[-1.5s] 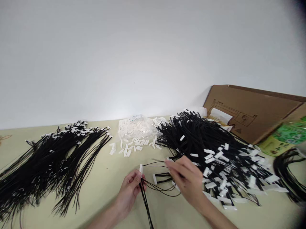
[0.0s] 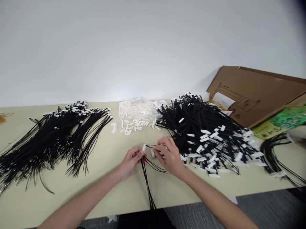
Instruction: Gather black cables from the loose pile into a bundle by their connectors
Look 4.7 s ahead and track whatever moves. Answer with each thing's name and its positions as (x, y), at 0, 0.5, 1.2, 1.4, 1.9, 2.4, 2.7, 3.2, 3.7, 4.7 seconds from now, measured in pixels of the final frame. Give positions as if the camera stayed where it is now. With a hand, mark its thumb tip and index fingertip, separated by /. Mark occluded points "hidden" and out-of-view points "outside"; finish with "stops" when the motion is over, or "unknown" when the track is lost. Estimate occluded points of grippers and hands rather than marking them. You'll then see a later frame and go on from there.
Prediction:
black cable bundle with white connector: (144, 160) (146, 163) (141, 159) (140, 159) (137, 152) (133, 149) (131, 145) (132, 144) (132, 145) (135, 148)
left hand: (145, 151)/(145, 156) (147, 153)/(147, 159) (142, 148)/(144, 152) (142, 147)/(144, 151) (137, 144)/(139, 148) (134, 142)/(136, 144) (131, 139)/(133, 142) (131, 139)/(133, 142) (131, 139)/(133, 143) (134, 142)/(137, 146)
right hand: (155, 150)/(155, 151) (153, 154)/(151, 158) (147, 164)/(143, 164) (148, 164)/(144, 164) (154, 147)/(150, 147) (159, 122)/(156, 117) (142, 141)/(142, 143) (144, 141)/(144, 144) (144, 141)/(145, 146) (144, 142)/(141, 144)

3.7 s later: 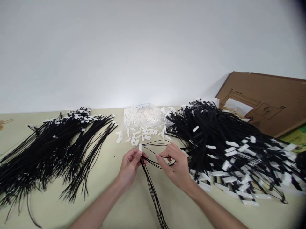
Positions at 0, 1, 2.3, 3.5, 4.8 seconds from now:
black cable bundle with white connector: (144, 159) (147, 163) (150, 168) (145, 161) (147, 163)
left hand: (142, 152)/(144, 156) (146, 155)/(149, 160) (150, 159)/(152, 165) (140, 150)/(141, 152) (146, 155)/(147, 159)
right hand: (159, 155)/(161, 161) (158, 156)/(156, 158) (158, 158)/(158, 166) (150, 165)/(145, 162) (159, 156)/(156, 156)

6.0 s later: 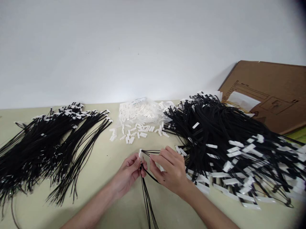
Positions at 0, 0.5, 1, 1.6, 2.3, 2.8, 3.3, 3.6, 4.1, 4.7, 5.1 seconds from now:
black cable bundle with white connector: (143, 167) (143, 170) (142, 166) (141, 166) (141, 169) (139, 172) (136, 173) (136, 171) (139, 174) (136, 171) (137, 170)
left hand: (143, 158)/(143, 163) (143, 159)/(144, 166) (142, 157)/(144, 164) (142, 157)/(143, 165) (143, 158)/(144, 165) (140, 156)/(142, 159) (138, 157)/(140, 157) (137, 159)/(140, 162) (137, 161)/(139, 164) (134, 158)/(136, 160) (135, 159)/(136, 161)
right hand: (153, 159)/(152, 163) (153, 160)/(152, 163) (154, 159)/(153, 161) (152, 158)/(150, 159) (151, 156)/(152, 159) (149, 170)/(141, 170) (142, 176)/(134, 179) (156, 157)/(153, 159) (187, 141)/(180, 133) (154, 165)/(156, 170) (154, 163)/(156, 168)

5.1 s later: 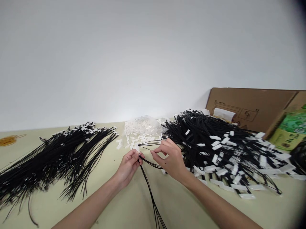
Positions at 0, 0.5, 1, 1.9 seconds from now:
black cable bundle with white connector: (142, 159) (141, 159) (143, 160) (148, 167)
left hand: (139, 152)/(141, 155) (140, 151)/(141, 156) (141, 152)/(141, 157) (147, 157)/(148, 163)

